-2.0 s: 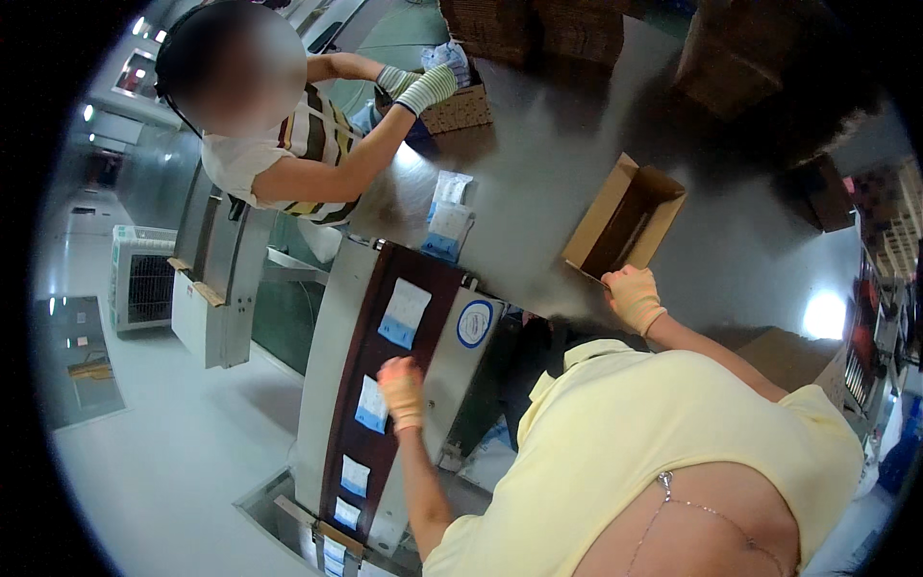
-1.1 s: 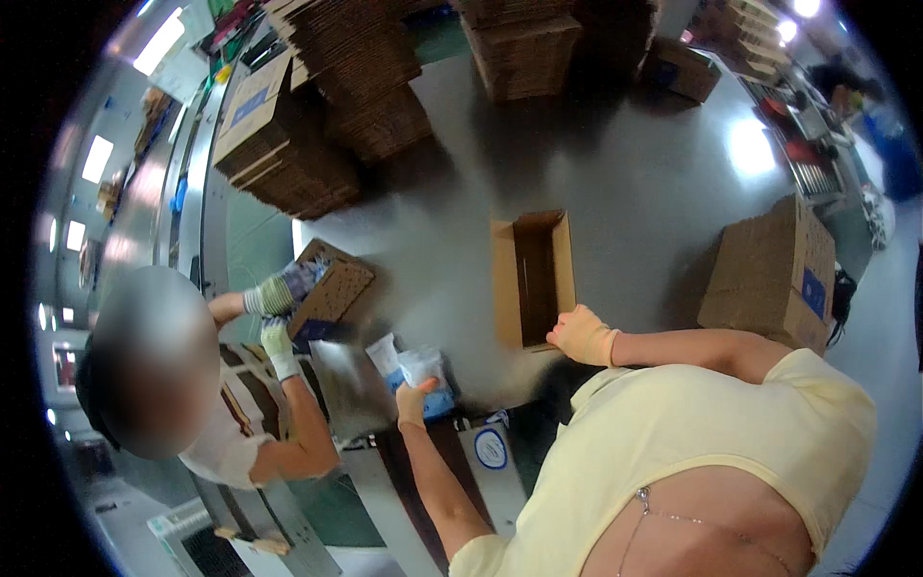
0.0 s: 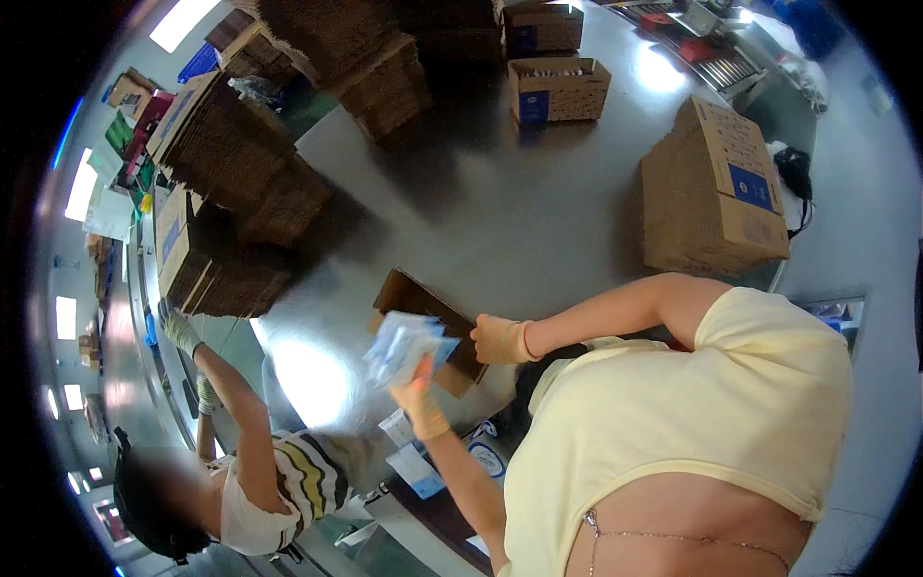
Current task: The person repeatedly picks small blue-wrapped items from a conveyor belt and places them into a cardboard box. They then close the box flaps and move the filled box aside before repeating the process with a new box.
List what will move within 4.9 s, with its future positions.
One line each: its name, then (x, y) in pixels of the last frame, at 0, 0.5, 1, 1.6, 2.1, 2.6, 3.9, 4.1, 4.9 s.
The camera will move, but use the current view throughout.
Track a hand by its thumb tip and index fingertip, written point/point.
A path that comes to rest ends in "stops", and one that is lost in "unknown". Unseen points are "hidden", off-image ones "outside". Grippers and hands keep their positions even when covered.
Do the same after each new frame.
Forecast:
open cardboard box: (430, 332) (436, 351) (456, 364) (460, 348) (454, 346) (438, 333) (467, 359) (466, 354) (459, 335)
bunch of blue-white packets: (408, 349) (469, 356) (476, 364) (486, 375) stops
bunch of blue-white packets: (399, 428) (399, 428) (399, 428) (399, 428) (433, 387) (396, 358) (467, 349) stops
bunch of blue-white packets: hidden hidden hidden hidden hidden hidden (418, 446) (418, 446) (431, 386)
left hand: (426, 356)/(397, 339) (460, 358)/(441, 341) (491, 364)/(485, 356) (423, 488)/(418, 494) (435, 389)/(422, 382) (411, 369)/(381, 348) (495, 538)/(479, 540) (527, 568)/(505, 575) (435, 398)/(409, 391)
right hand: (504, 351)/(502, 349) (507, 366)/(507, 363) (526, 371)/(521, 369) (529, 364)/(525, 363) (528, 364)/(524, 363) (505, 366)/(501, 364) (536, 365)/(530, 365) (535, 365)/(530, 365) (528, 361)/(525, 361)

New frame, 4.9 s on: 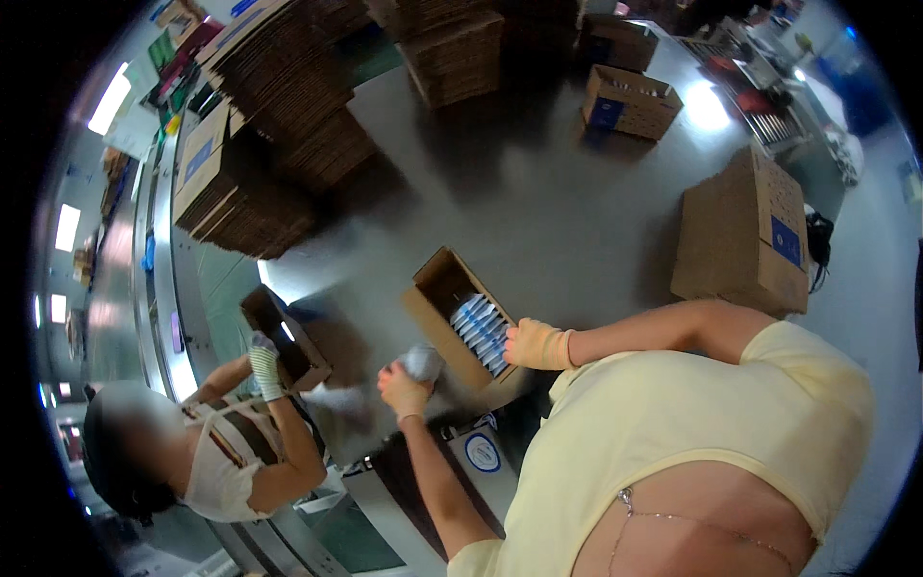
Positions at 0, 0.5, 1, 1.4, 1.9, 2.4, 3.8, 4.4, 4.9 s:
open cardboard box: (460, 319) (445, 321) (431, 335) (525, 210) (625, 129) stops
open cardboard box: (780, 228) (780, 228) (780, 228) (780, 228) (780, 228) (753, 157) (452, 275) (497, 338) (463, 311)
bunch of blue-white packets: (492, 349) (492, 349) (492, 349) (539, 240) hidden hidden hidden hidden hidden
bunch of blue-white packets: (475, 317) (475, 317) (475, 317) (535, 210) hidden hidden hidden hidden hidden
bunch of blue-white packets: (418, 366) (369, 342) (420, 306) (527, 184) hidden hidden hidden hidden hidden
left hand: (419, 380)/(394, 369) (385, 341)/(366, 329) (431, 339)/(393, 322) (456, 381)/(439, 374) (456, 320)/(448, 310) (668, 192)/(669, 175) (469, 326)/(490, 305) (472, 360)/(459, 359) (483, 335)/(470, 326)
right hand: (523, 357)/(520, 356) (501, 364)/(496, 361) (494, 376)/(490, 373) (541, 282)/(542, 276) (614, 121)/(623, 109) (757, 195)/(774, 215) (506, 348)/(469, 306) (557, 350)/(529, 341) (554, 326)/(539, 282)

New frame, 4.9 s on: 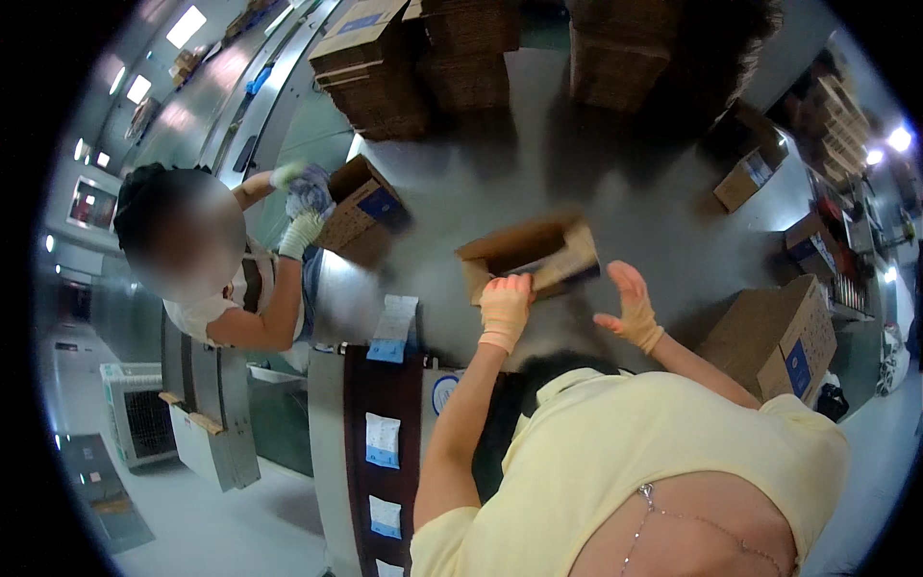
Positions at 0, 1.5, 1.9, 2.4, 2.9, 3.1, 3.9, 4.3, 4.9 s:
open cardboard box: (529, 257) (529, 269) (542, 274) (538, 271) (543, 277) (548, 274) (542, 270) (541, 273) (537, 264)
left hand: (530, 290)/(524, 276) (514, 297)/(499, 270) (474, 397)/(465, 394) (478, 412)/(465, 407) (480, 416)/(467, 409) (479, 410)/(468, 405) (476, 409)/(464, 403) stops
right hand: (595, 316)/(605, 272) (556, 335)/(556, 334) (564, 343)/(566, 335) (558, 339)/(561, 331) (562, 344)/(562, 336) (563, 342)/(565, 333) (559, 341)/(560, 331) (557, 342)/(559, 333) (552, 336)/(555, 326)

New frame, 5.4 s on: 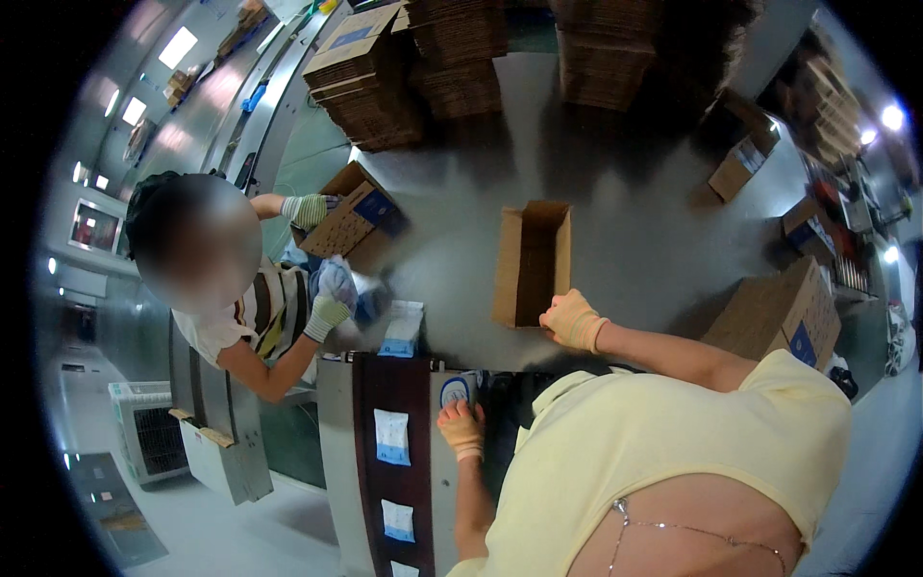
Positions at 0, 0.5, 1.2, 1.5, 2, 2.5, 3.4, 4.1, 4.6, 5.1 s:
open cardboard box: (532, 264) (537, 273) (545, 274) (533, 269) (508, 257) (480, 257) (485, 285) (523, 292) (510, 285) (512, 287)
bunch of blue-white packets: hidden (408, 323) (408, 323) (418, 307) (438, 273) (488, 276) hidden (521, 321) stops
bunch of blue-white packets: hidden hidden hidden hidden hidden (407, 319) (407, 319) (407, 319) (407, 319) (428, 308)
left hand: (476, 406)/(463, 400) (460, 417)/(451, 412) (375, 358)/(371, 359) (424, 324)/(412, 316) (448, 296)/(427, 274) (494, 293)/(480, 267) (515, 307)/(514, 300) (397, 529)/(385, 520) (376, 435)/(370, 432) (433, 322)/(419, 310)
right hand: (553, 336)/(555, 325) (559, 343)/(559, 333) (568, 342)/(570, 336) (562, 338)/(562, 334) (553, 316)/(548, 314) (521, 317)/(523, 314) (531, 340)/(528, 339) (559, 347)/(554, 344) (548, 342)/(545, 341) (546, 344)/(544, 342)

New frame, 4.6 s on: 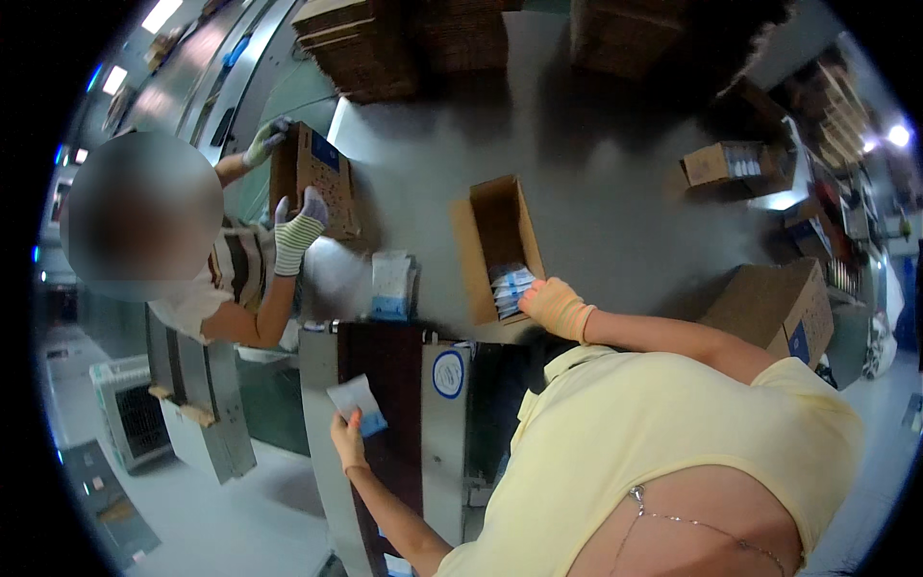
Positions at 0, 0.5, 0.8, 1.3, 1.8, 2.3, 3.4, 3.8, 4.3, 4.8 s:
open cardboard box: (498, 251) (503, 249) (497, 238) (476, 233) (471, 251) (498, 273) (500, 253) (510, 246) (557, 211) (548, 190)
bunch of blue-white packets: (391, 284) (409, 275) (450, 261) (477, 233) (498, 250) (516, 264) stops
bunch of blue-white packets: hidden hidden hidden hidden (389, 303) (389, 303) (389, 303) (456, 241) (486, 246) (491, 140)
left hand: (360, 411)/(353, 408) (415, 290)/(400, 277) (440, 280)/(429, 258) (487, 259)/(468, 216) (498, 238)/(488, 233) (464, 351)/(457, 339) (349, 330)/(346, 333) (460, 262)/(438, 239) (510, 258)/(510, 233) (498, 167)/(499, 149)
right hand: (537, 312)/(534, 310) (535, 314)/(533, 311) (521, 310)/(520, 307) (505, 299)/(502, 294) (512, 308)/(510, 305) (539, 315)/(533, 313) (538, 315)/(533, 312) (550, 313)/(547, 311) (581, 285)/(582, 285) (559, 256)/(558, 254)

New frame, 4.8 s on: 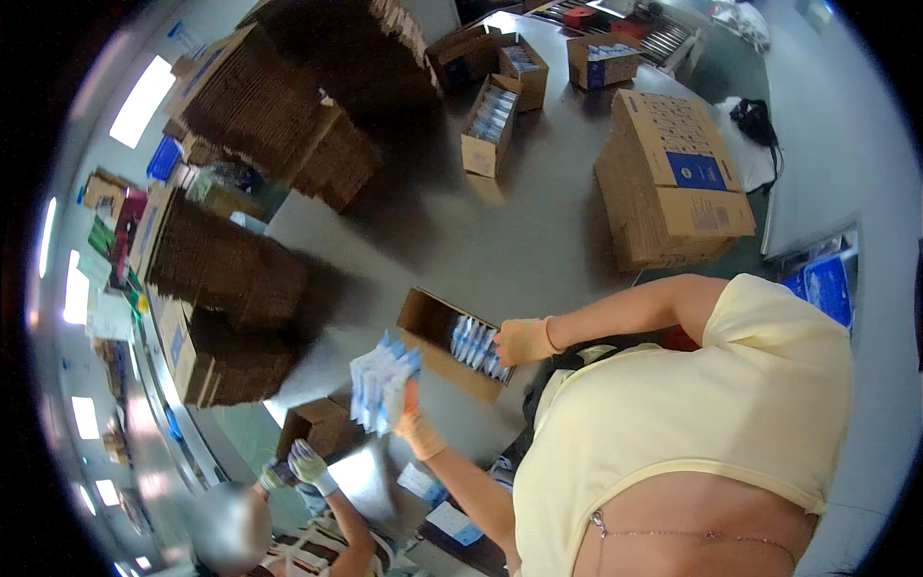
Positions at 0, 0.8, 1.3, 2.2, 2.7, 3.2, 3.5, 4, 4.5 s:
open cardboard box: (454, 343) (447, 267) (504, 90) (534, 219) stops
cardboard box with blue label: (684, 162) (684, 162) (684, 162) (683, 103) (533, 139) (478, 341) (509, 404) (521, 409) (503, 375)
bunch of blue-white packets: (495, 356) (473, 285) hidden hidden hidden hidden hidden hidden hidden
bunch of blue-white packets: (469, 340) (465, 258) (494, 97) hidden hidden hidden hidden hidden hidden
bunch of blue-white packets: (382, 384) (450, 239) (502, 82) hidden hidden hidden hidden hidden hidden
left hand: (409, 370)/(396, 359) (430, 348)/(419, 338) unknown
right hand: (516, 358)/(513, 357) (494, 322)/(497, 316) (466, 132)/(470, 125) (694, 146)/(714, 159) (583, 170)/(608, 140) (511, 342)/(499, 316) (568, 383)/(539, 374) (556, 363)/(531, 366) (581, 344)/(548, 325)

